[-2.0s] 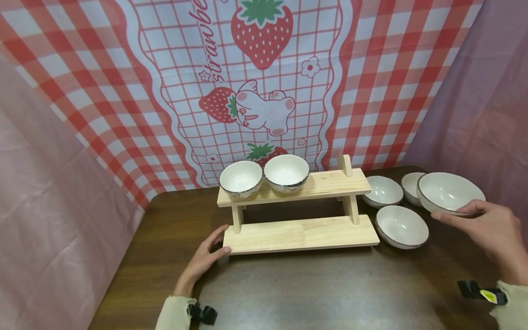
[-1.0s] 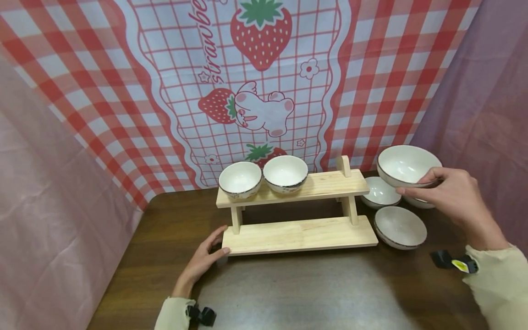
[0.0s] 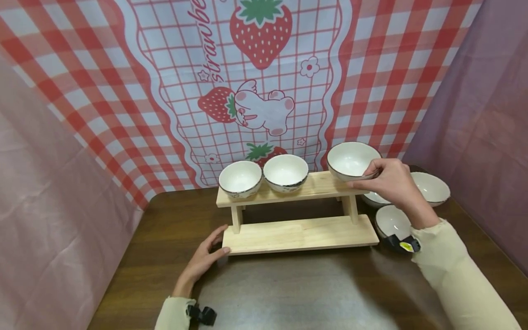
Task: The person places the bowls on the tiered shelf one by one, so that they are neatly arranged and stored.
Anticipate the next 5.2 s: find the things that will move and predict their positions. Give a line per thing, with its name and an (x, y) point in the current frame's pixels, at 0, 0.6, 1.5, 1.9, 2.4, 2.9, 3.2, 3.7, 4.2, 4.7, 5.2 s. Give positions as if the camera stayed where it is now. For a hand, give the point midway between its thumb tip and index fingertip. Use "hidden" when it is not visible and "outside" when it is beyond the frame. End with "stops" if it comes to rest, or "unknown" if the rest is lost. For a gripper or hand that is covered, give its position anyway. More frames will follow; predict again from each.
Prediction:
white ceramic bowl with dark rim: (353, 163) (337, 169) stops
right hand: (361, 183) (345, 187) (339, 188) (339, 187) (343, 182) (357, 175) (367, 178) (386, 190) (399, 205) (406, 224) (404, 236)

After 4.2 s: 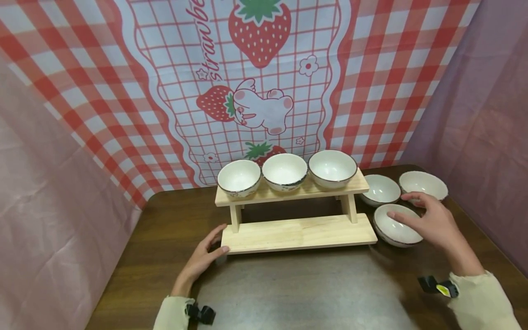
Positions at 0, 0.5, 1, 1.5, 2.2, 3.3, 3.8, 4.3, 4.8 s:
white ceramic bowl with dark rim: (398, 226) (398, 226) (398, 226) (398, 226) (400, 226) (407, 221) (396, 219) (379, 218) (359, 220)
right hand: (397, 204) (405, 223) (403, 234) (398, 240) (401, 246) (407, 242) (401, 241) (387, 241) (369, 241)

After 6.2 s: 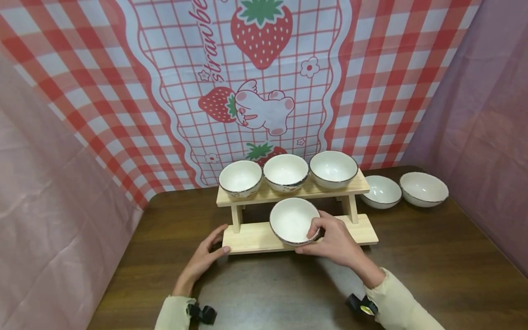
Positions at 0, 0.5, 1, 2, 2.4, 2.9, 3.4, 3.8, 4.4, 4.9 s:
white ceramic bowl with dark rim: (295, 222) (279, 224) (267, 226) (255, 227) stops
right hand: (309, 244) (293, 245) (281, 246) (269, 247) (267, 246) (264, 245) (268, 238) (286, 237) (323, 236) (351, 231)

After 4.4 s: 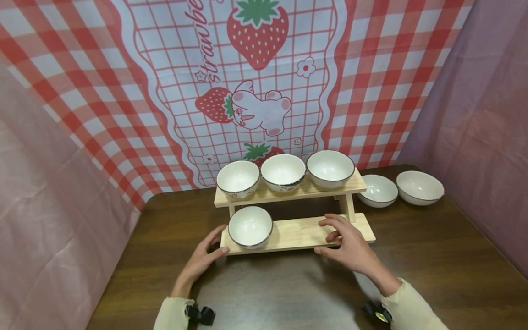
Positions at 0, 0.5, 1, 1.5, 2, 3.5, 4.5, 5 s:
right hand: (320, 236) (348, 230) (382, 220) (404, 208) (421, 203) (422, 200) (421, 203) (424, 206)

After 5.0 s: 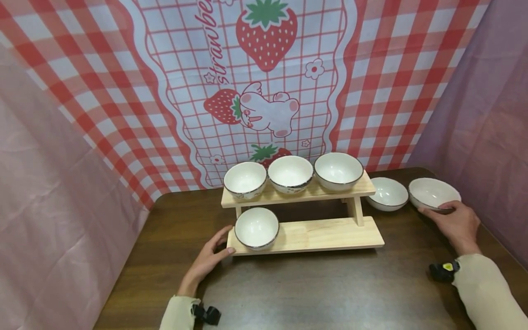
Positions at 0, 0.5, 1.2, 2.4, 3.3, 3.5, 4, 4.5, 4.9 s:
white ceramic bowl with patterned rim: (434, 195) (440, 199) (436, 199) (416, 213) (379, 219) (369, 220) (346, 221) (323, 222) (312, 224)
right hand: (435, 210) (441, 214) (438, 215) (425, 235) (394, 241) (385, 242) (363, 243) (340, 240) (328, 242)

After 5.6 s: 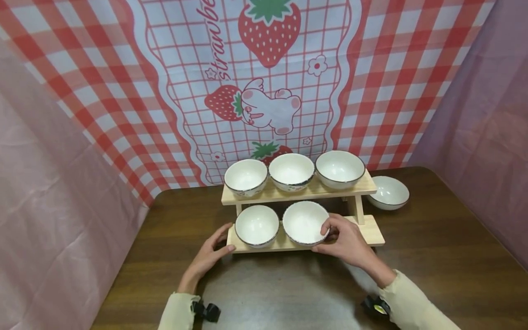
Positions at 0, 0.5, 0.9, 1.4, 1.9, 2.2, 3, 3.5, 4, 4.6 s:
right hand: (322, 241) (319, 240) (318, 235) (326, 225) (344, 221) (356, 218) (397, 199) (405, 194) (403, 196) (392, 202)

